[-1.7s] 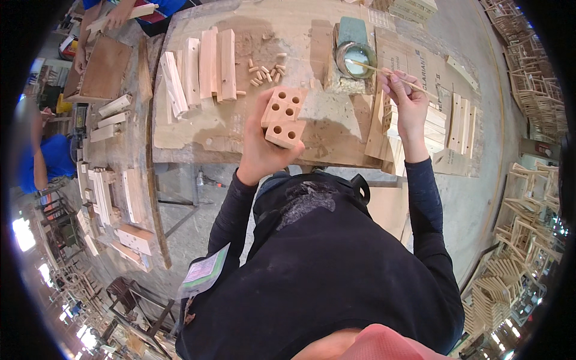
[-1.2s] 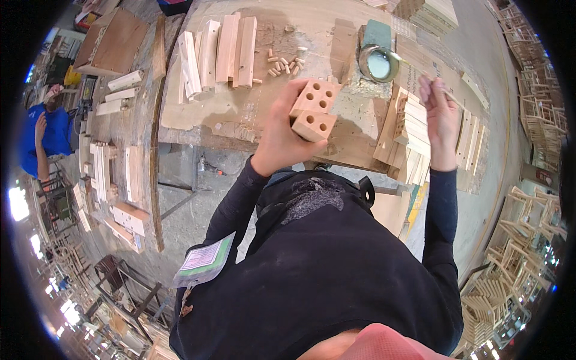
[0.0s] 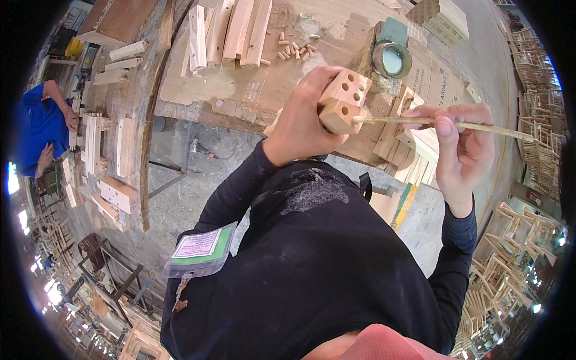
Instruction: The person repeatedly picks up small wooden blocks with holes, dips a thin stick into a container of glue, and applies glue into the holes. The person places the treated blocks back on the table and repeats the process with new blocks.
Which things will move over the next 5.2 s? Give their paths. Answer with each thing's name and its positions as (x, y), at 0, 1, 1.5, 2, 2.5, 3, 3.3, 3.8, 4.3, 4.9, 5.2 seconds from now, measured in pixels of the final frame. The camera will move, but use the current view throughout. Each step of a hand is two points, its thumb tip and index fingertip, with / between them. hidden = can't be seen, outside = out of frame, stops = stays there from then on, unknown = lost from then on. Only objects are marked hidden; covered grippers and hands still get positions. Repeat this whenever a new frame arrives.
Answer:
bundle of wooden blocks with drilled holes: (343, 102) (351, 103) (353, 104) (349, 99) (350, 100) (358, 102) (357, 101) (361, 100) (364, 102) (367, 104) (368, 107)
thin wooden glue stick: (445, 123) (444, 110) (450, 117) (470, 109) (473, 117) (478, 118) (476, 115) (477, 113) (482, 112) (468, 111) (471, 107)
left hand: (343, 121)/(346, 74) (353, 120)/(354, 74) (356, 125)/(356, 78) (349, 122)/(356, 74) (348, 122)/(359, 76) (356, 126)/(367, 75) (357, 126)/(366, 74) (360, 126)/(368, 73) (361, 125)/(373, 74) (367, 126)/(374, 77) (370, 129)/(374, 80)
right hand: (435, 122)/(444, 113) (434, 106)/(442, 99) (440, 112)/(445, 107) (464, 104)/(465, 107) (465, 110)/(465, 109) (469, 110)/(468, 109) (468, 106)/(467, 105) (468, 102)/(466, 104) (475, 103)/(473, 104) (450, 102)/(447, 102) (456, 100)/(454, 100)

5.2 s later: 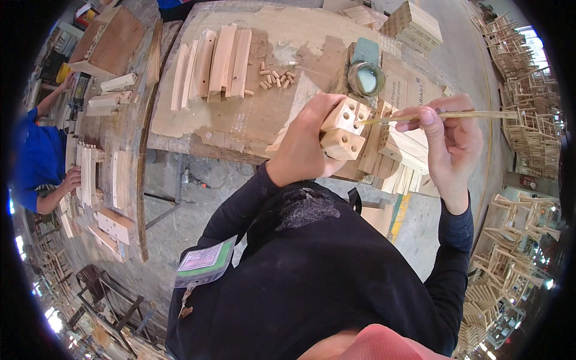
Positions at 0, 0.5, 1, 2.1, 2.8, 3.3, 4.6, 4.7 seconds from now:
bundle of wooden blocks with drilled holes: (345, 129) (346, 128) (350, 131) (348, 125) (346, 121) (349, 122) (330, 121) (329, 121)
thin wooden glue stick: (436, 115) (447, 117) (432, 108) (424, 105) (415, 103) (418, 103) (440, 114) (444, 114)
left hand: (349, 149)/(348, 103) (348, 147)/(348, 100) (351, 150)/(353, 104) (351, 146)/(353, 99) (350, 143)/(352, 97) (351, 140)/(352, 97) (336, 144)/(336, 103) (333, 143)/(334, 102)
right hand: (421, 112)/(420, 112) (438, 109)/(440, 108) (412, 100)/(417, 103) (403, 100)/(409, 106) (402, 95)/(408, 104) (399, 98)/(408, 103) (436, 114)/(431, 108) (441, 113)/(437, 106)

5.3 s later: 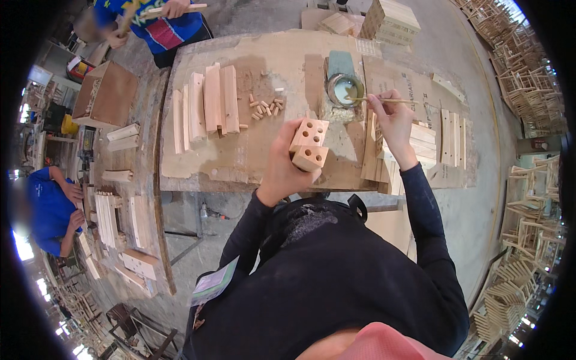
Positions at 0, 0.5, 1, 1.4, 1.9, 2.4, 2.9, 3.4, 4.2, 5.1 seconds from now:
bundle of wooden blocks with drilled holes: (309, 144) (310, 141) (315, 142) (322, 143) (323, 144) (324, 143) (328, 146) (330, 147) (317, 157) (301, 139)
thin wooden glue stick: (385, 100) (382, 100) (397, 91) (399, 109) (397, 108) (398, 103) (395, 98) (391, 99) (373, 142) (315, 116)
left hand: (315, 162)/(310, 123) (312, 158)/(307, 119) (320, 158)/(312, 118) (330, 159)/(319, 122) (331, 162)/(320, 121) (331, 163)/(320, 120) (335, 161)/(325, 121) (336, 161)/(325, 120) (267, 124)/(284, 121) (323, 157)/(287, 128)
right hand: (371, 97)/(375, 101) (380, 97)/(380, 96) (402, 86)/(396, 89) (388, 108)/(391, 105) (377, 110)/(382, 106) (381, 102)/(387, 100) (372, 99)/(380, 97) (364, 100)/(374, 101) (369, 134)/(348, 133) (307, 106)/(297, 121)

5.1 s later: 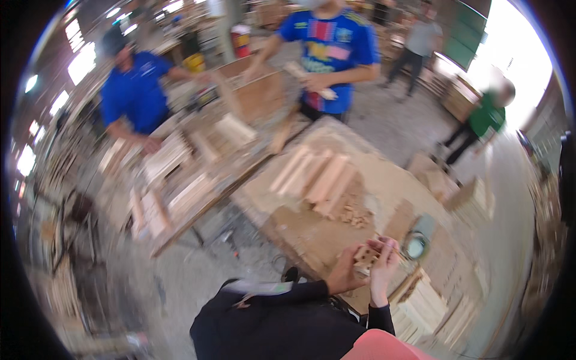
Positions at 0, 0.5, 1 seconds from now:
thin wooden glue stick: (389, 250) (416, 261) (439, 270)
left hand: (368, 279)/(362, 244) (377, 276)/(383, 247) (380, 280)/(386, 239)
right hand: (390, 241)/(375, 245) (423, 261)/(419, 243) (437, 265)/(435, 264)

